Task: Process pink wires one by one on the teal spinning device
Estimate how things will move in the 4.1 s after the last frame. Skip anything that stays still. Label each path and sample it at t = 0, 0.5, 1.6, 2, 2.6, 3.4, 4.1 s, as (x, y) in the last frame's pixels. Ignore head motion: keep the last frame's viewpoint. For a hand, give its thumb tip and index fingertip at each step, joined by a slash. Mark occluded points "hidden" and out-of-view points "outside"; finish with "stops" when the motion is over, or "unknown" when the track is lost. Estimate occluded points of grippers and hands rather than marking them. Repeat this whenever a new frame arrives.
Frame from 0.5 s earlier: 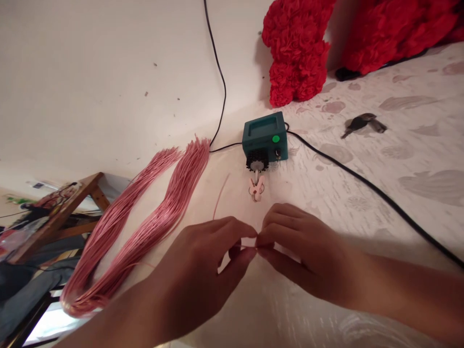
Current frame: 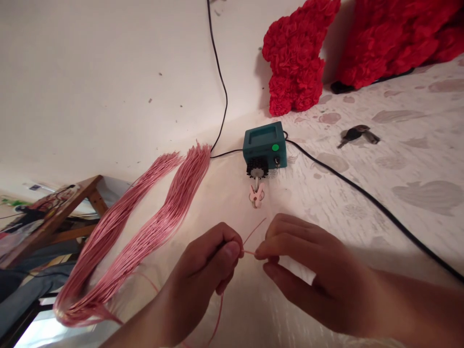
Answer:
single thin pink wire: (246, 251) (252, 252) (240, 218) (237, 209) (261, 244) (273, 218) (273, 220)
right hand: (268, 265)/(258, 266) (270, 262)/(258, 267) (273, 224)/(267, 228) (268, 216)/(263, 223) (276, 218)/(280, 224) (300, 210)/(296, 219) (289, 226)/(279, 223)

